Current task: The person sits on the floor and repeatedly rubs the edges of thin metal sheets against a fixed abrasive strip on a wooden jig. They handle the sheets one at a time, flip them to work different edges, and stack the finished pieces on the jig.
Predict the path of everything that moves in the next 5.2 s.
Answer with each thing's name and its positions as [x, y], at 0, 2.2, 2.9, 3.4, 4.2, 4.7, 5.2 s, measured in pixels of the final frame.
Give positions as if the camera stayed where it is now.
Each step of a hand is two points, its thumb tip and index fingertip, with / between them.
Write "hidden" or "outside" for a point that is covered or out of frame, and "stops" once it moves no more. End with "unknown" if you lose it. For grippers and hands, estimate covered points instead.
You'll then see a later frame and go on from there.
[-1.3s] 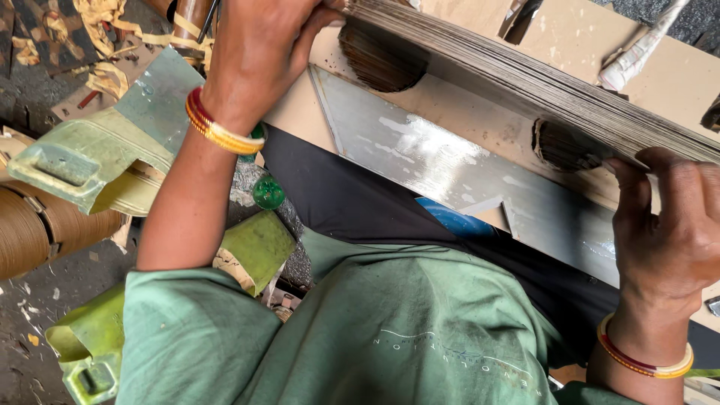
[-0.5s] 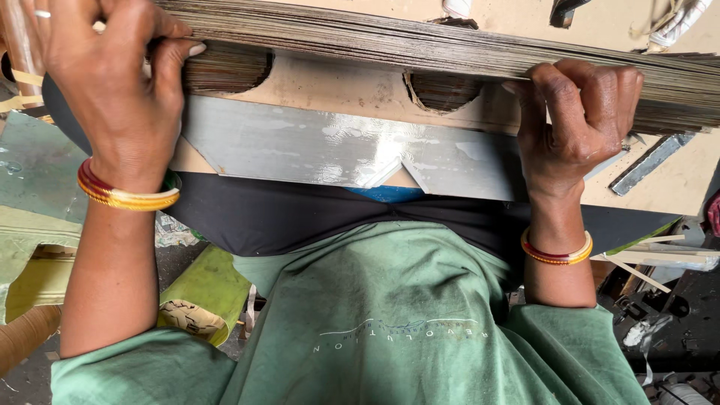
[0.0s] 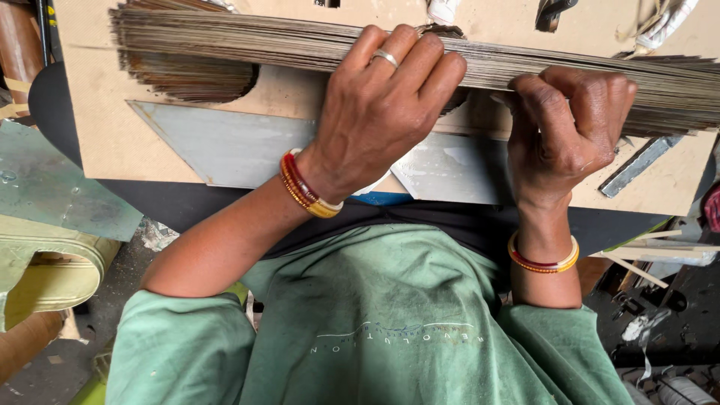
stack of notched grey metal sheets: [414, 160] [414, 160] [387, 144] [390, 146] [386, 138] [388, 146] [389, 149]
left hand: [435, 71]/[431, 76] [380, 98]/[428, 55] [385, 177]/[376, 111] [385, 175]/[375, 118] [378, 165]/[368, 110] [385, 186]/[372, 117] [384, 180]/[368, 124]
right hand: [515, 91]/[521, 89] [523, 103]/[553, 41] [407, 181]/[439, 124] [423, 169]/[444, 120] [411, 163]/[430, 116] [411, 170]/[437, 121] [408, 183]/[430, 129]

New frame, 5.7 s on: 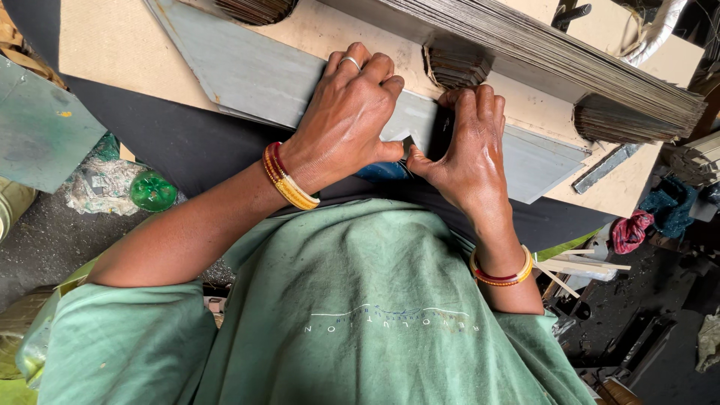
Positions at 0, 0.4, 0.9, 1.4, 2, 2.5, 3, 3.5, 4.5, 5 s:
stack of notched grey metal sheets: [408, 116] [417, 120] [441, 143] [458, 142] [534, 178] [490, 169] [497, 170] [504, 172] [432, 145] [445, 136]
left hand: [395, 147]/[388, 96] [391, 150]/[394, 88] [445, 212]/[477, 134] [474, 221]/[525, 163] [503, 248]/[550, 170] [469, 229]/[524, 169] [468, 227]/[520, 167] [471, 235]/[523, 170] [439, 219]/[502, 126] [389, 162]/[425, 101]
right hand: [414, 151]/[446, 104] [412, 155]/[446, 106] [592, 198]/[603, 189] [581, 194]/[569, 181] [585, 209]/[562, 196] [570, 204]/[549, 189] [571, 205]/[555, 193] [595, 212]/[584, 195] [597, 208]/[605, 220] [519, 178]/[587, 153]

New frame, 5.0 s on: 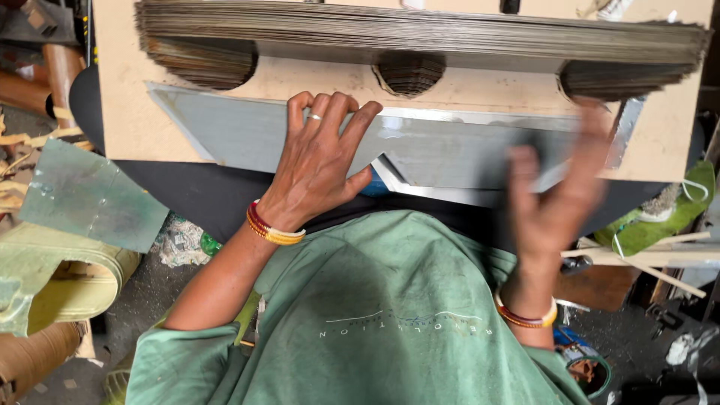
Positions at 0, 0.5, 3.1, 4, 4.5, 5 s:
thin notched grey metal sheet: hidden [384, 161] [432, 53] [426, 44] [425, 40] hidden
left hand: [366, 173]/[374, 109] [368, 185]/[363, 132] [394, 33]/[402, 47] [404, 38]/[420, 29] [409, 38]/[413, 16] [403, 53]/outside
right hand: [505, 159]/[568, 114] [397, 191]/[414, 135] [709, 71]/[698, 41] [710, 56]/[692, 34] [697, 59]/[692, 35] [521, 65]/[476, 28]

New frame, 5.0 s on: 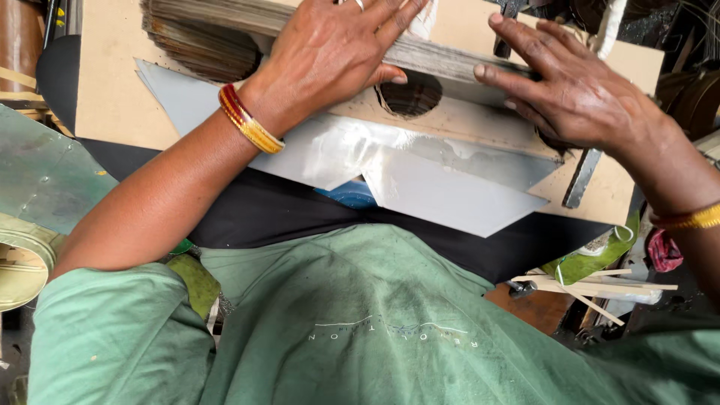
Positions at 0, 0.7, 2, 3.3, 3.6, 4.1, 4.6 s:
stack of notched grey metal sheets: [360, 152] [360, 152] [367, 155] [378, 152] [378, 152] [384, 155] [368, 153]
left hand: [405, 79]/outside [380, 90]/outside [345, 188]/[348, 125] [357, 189]/[343, 131] [353, 193]/[345, 122] [351, 193]/[340, 121] [346, 173]/[358, 151]
right hand: [504, 108]/[472, 70] [503, 108]/[454, 98] [374, 205]/[400, 145] [389, 197]/[409, 144] [385, 195]/[411, 144] [379, 191]/[409, 143] [418, 182]/[443, 167]

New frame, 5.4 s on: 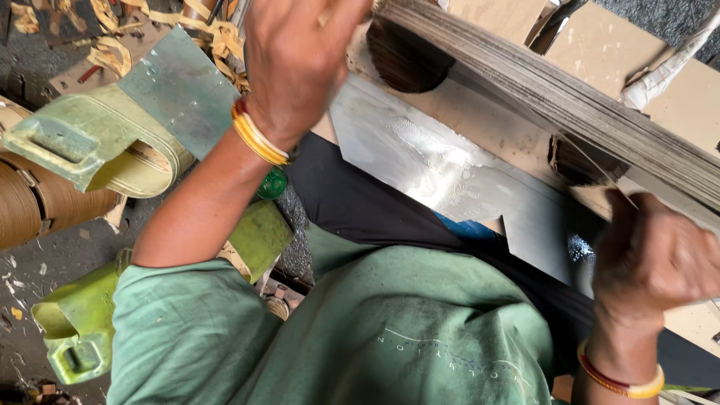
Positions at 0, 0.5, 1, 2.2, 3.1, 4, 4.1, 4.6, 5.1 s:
stack of notched grey metal sheets: [495, 194] [495, 194] [495, 194] [495, 194] [495, 194] [522, 188] [521, 187] [525, 189] [529, 191]
thin notched grey metal sheet: [540, 121] [550, 124] [582, 132] hidden hidden hidden hidden hidden hidden
left hand: [341, 11]/outside [319, 21]/[334, 14] [352, 35]/[366, 25] [531, 118]/[631, 55] unknown
right hand: [616, 207]/[636, 203] [615, 190]/[645, 195] [679, 216]/[710, 210] [681, 203]/[701, 160] [661, 210]/[715, 179] [526, 246]/[586, 198] [524, 247]/[583, 198] [533, 251]/[587, 202] [526, 252]/[582, 198]

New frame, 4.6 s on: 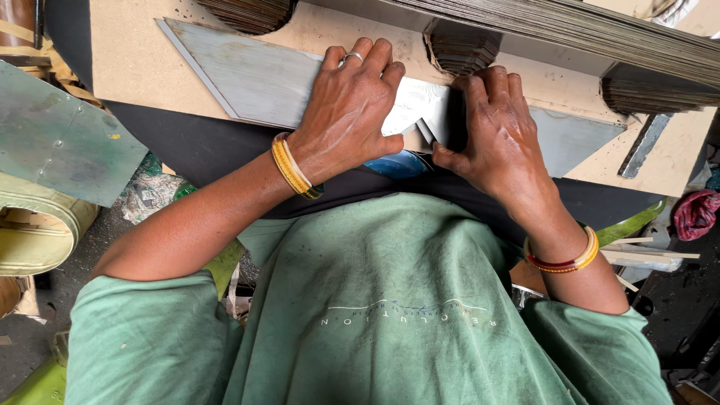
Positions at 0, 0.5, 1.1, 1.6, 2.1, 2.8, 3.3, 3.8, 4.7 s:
stack of notched grey metal sheets: [416, 101] [419, 102] [421, 102] [389, 106] [386, 102] [393, 100] [447, 137] [410, 98] [448, 116]
thin notched grey metal sheet: hidden hidden hidden hidden hidden [422, 101] [496, 79] outside outside
left hand: [390, 139]/[388, 78] [394, 137]/[387, 78] [397, 136]/[395, 75] [364, 143]/[376, 72] [359, 142]/[374, 74] [363, 140]/[377, 78] [454, 138]/[511, 68] outside [580, 197]/[643, 102]
right hand: [439, 154]/[465, 86] [432, 157]/[458, 83] [431, 145]/[460, 86] [640, 146]/[654, 125] [624, 154]/[626, 131] [643, 136]/[668, 131] [669, 137]/[651, 117] [658, 134]/[650, 116] [686, 136]/[666, 115]

